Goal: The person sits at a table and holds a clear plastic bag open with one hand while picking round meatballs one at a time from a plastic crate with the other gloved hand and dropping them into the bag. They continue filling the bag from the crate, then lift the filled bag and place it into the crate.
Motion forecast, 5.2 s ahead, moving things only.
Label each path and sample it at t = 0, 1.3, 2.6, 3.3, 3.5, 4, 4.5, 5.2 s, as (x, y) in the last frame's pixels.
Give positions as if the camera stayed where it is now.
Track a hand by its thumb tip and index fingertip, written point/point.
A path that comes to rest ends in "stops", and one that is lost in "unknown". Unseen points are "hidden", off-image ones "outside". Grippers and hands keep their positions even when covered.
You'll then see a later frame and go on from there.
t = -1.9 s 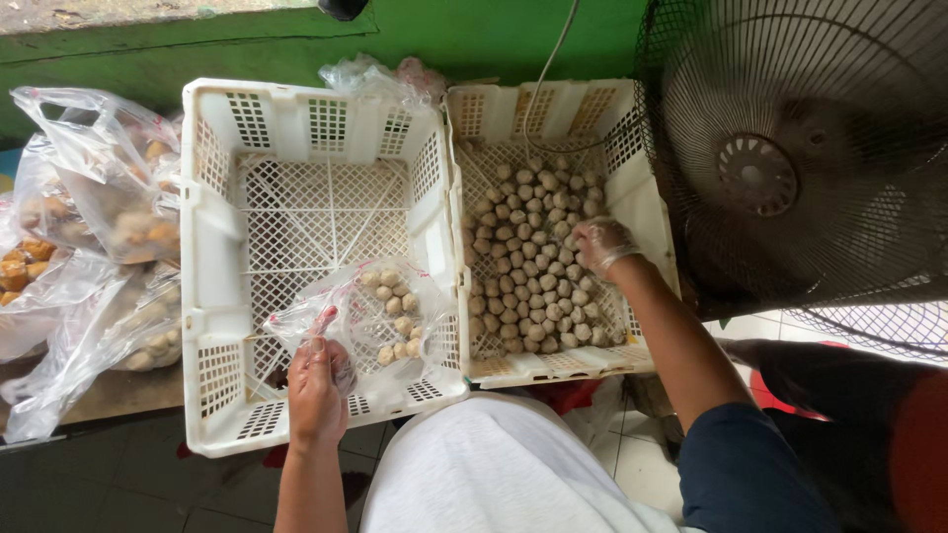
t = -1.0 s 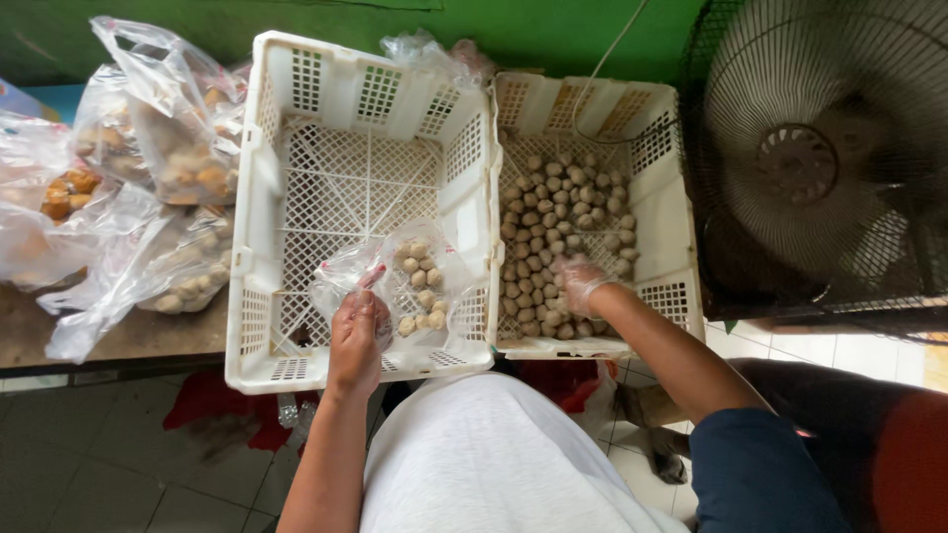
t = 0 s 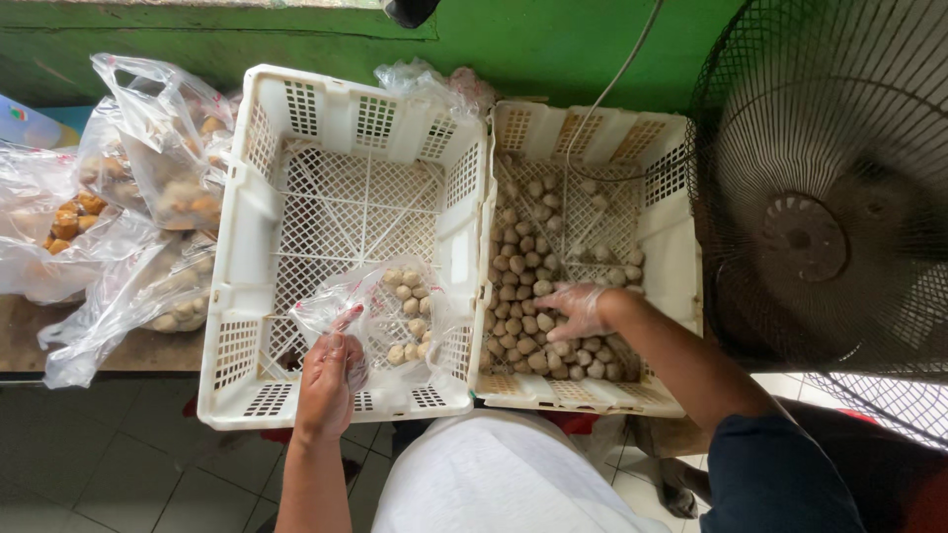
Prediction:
left hand: (340, 336)/(360, 314) (361, 331)/(378, 305) (345, 330)/(359, 301) (354, 330)/(371, 302) (354, 328)/(373, 300) (360, 322)/(375, 295) (347, 324)/(364, 297) (344, 322)/(357, 294)
right hand: (544, 335)/(537, 297) (444, 345)/(430, 323) (538, 226)/(539, 207) (460, 303)/(451, 274) (531, 228)/(532, 220) (527, 249)/(533, 239) (530, 210)/(532, 198) (459, 324)/(442, 291)

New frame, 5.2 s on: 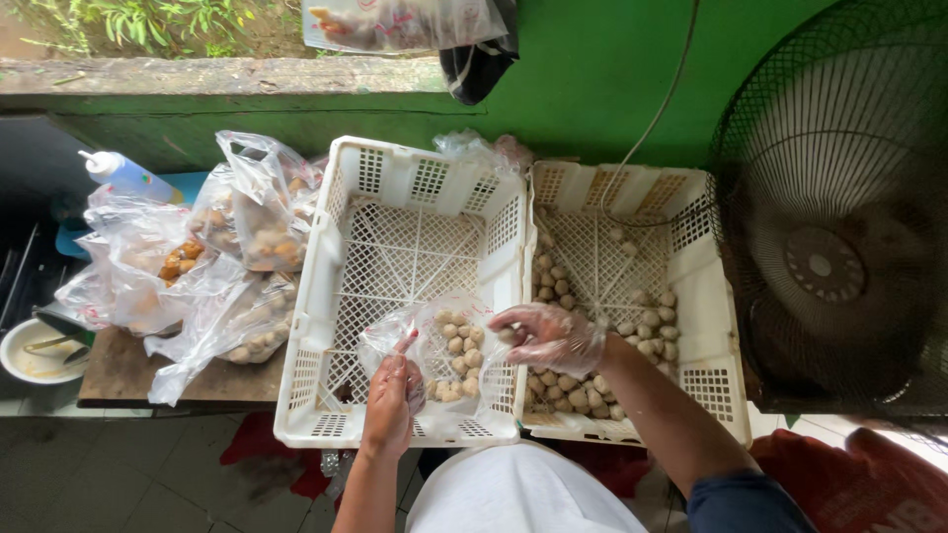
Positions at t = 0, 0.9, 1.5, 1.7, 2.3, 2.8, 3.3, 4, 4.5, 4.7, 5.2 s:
left hand: (402, 359)/(413, 335) (398, 364)/(410, 341) (420, 362)/(435, 338) (419, 361)/(435, 337) (416, 354)/(430, 330) (405, 359)/(417, 335) (408, 358)/(420, 335) (409, 359)/(423, 333) (412, 361)/(424, 337) (412, 361)/(426, 337) (424, 360)/(437, 336)
right hand: (508, 360)/(492, 331) (551, 292)/(548, 282) (604, 363)/(589, 343) (609, 373)/(597, 347) (504, 365)/(497, 344) (571, 335)/(564, 316) (517, 391)/(498, 360) (578, 296)/(586, 284) (558, 282)/(555, 268) (580, 309)/(568, 292) (503, 362)/(497, 338)

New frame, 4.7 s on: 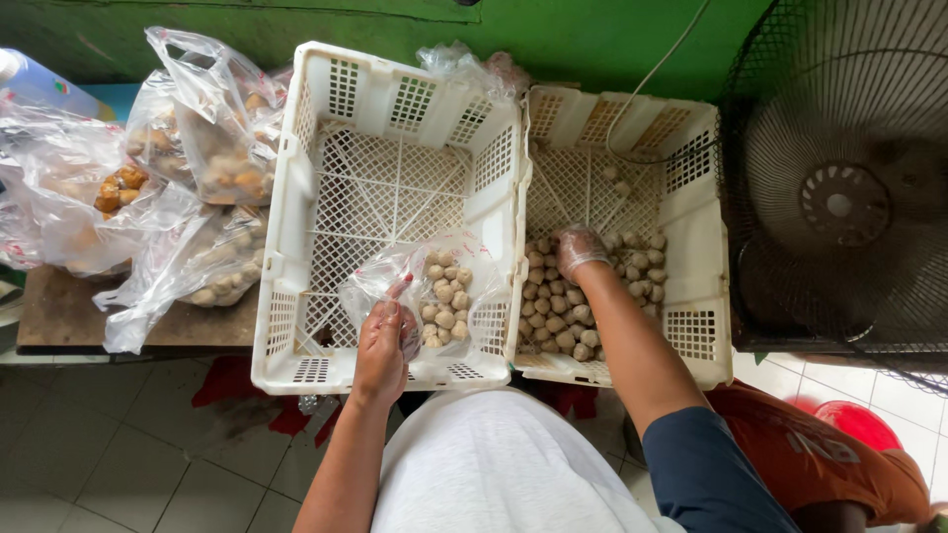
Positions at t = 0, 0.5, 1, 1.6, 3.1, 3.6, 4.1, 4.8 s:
left hand: (396, 304)/(409, 279) (409, 303)/(422, 278) (415, 306)/(426, 278) (414, 306)/(424, 277) (399, 308)/(409, 281) (406, 306)/(416, 279) (399, 308)/(409, 279) (321, 258)/(350, 245)
right hand: (566, 252)/(554, 234) (492, 305)/(485, 280) (528, 331)/(534, 322) (528, 330)/(532, 326) (592, 276)/(574, 266) (472, 331)/(467, 307) (577, 260)/(571, 247) (462, 310)/(448, 274)

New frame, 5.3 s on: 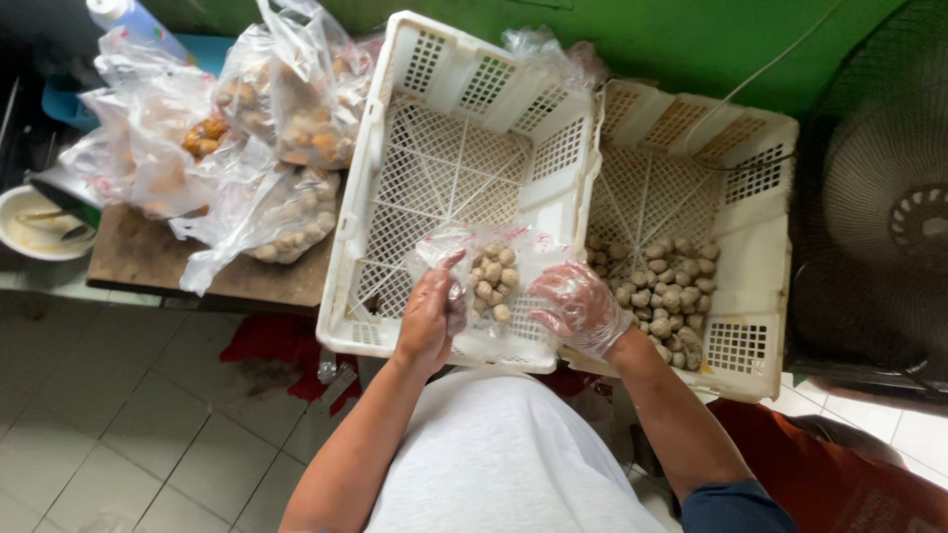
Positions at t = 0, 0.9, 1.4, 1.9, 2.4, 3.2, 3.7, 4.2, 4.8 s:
left hand: (445, 273)/(463, 255) (433, 287)/(454, 268) (435, 287)/(458, 268) (431, 291)/(451, 269) (424, 288)/(441, 267) (431, 287)/(451, 264) (434, 284)/(454, 261) (426, 285)/(447, 262) (423, 285)/(442, 263)
right hand: (530, 313)/(529, 288) (583, 272)/(576, 256) (570, 259)/(576, 240) (527, 300)/(525, 277) (648, 265)/(641, 255) (652, 222)/(653, 205) (626, 230)/(628, 214) (611, 236)/(607, 220) (595, 264)/(583, 238)

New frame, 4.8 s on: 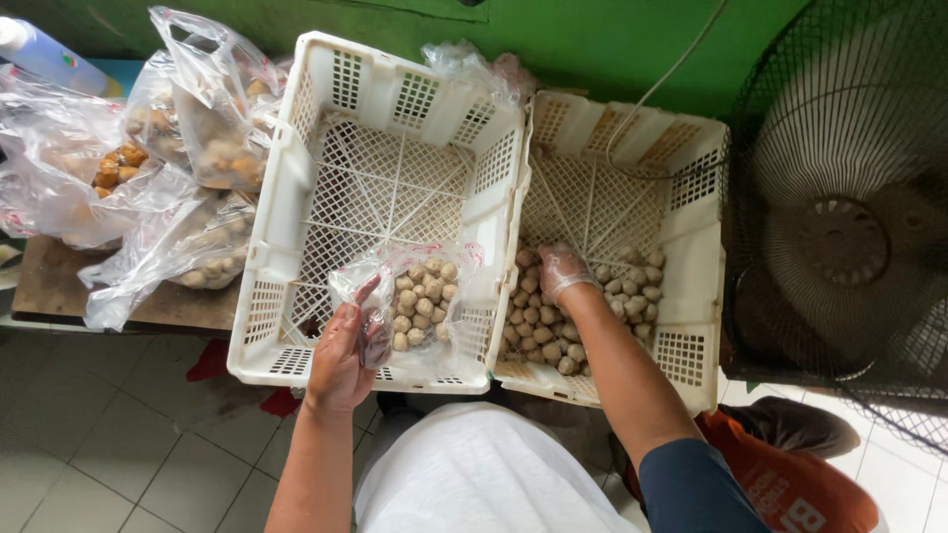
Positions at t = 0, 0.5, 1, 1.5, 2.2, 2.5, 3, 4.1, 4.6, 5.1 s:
round meatball: hidden hidden hidden hidden hidden hidden hidden hidden (567, 236) (485, 287)
left hand: (353, 306)/(378, 281) (373, 302)/(400, 278) (383, 304)/(409, 280) (374, 302)/(400, 279) (356, 303)/(383, 276) (363, 300)/(389, 274) (363, 304)/(388, 276) (360, 301)/(389, 274) (377, 293)/(400, 268) (384, 287)/(408, 263)
right hand: (549, 272)/(536, 246) (562, 269)/(565, 270) (600, 264)/(607, 248) (537, 304)/(533, 292) (579, 291)/(577, 276) (558, 260)/(565, 249) (578, 250)/(584, 234) (522, 252)/(530, 243) (545, 232)/(549, 227) (470, 295)/(471, 283)

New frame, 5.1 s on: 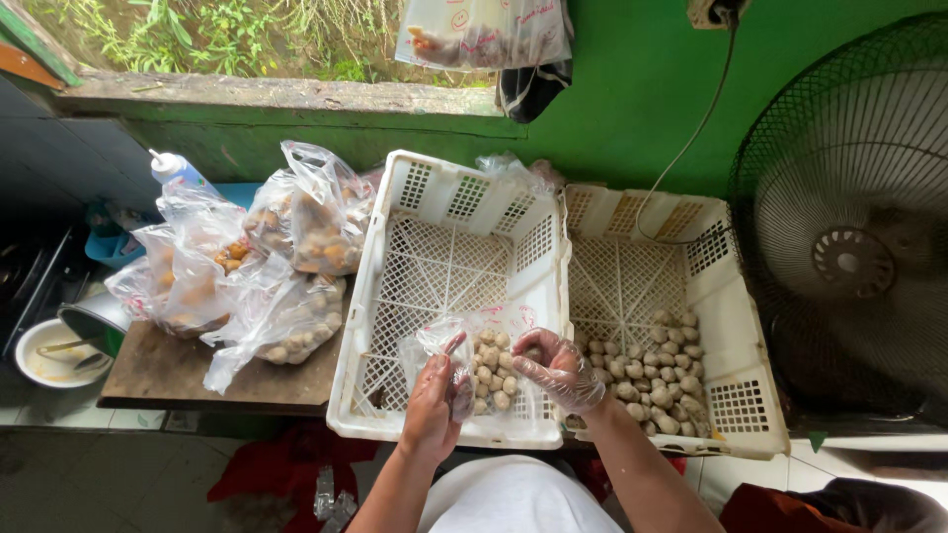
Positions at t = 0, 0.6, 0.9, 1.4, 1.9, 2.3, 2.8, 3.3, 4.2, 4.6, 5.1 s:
left hand: (443, 358)/(461, 337) (444, 359)/(461, 336) (443, 362)/(461, 340) (443, 357)/(461, 336) (443, 361)/(463, 340) (433, 372)/(455, 351) (424, 367)/(447, 349) (413, 372)/(429, 351) (423, 362)/(440, 342) stops
right hand: (519, 364)/(518, 352) (503, 393)/(496, 368) (620, 374)/(614, 336) (621, 376)/(605, 346) (527, 380)/(524, 368) (592, 338)/(591, 339) (634, 340)/(631, 329) (522, 359)/(510, 336) (566, 357)/(574, 350) (538, 381)/(523, 363) (533, 313)/(533, 299)

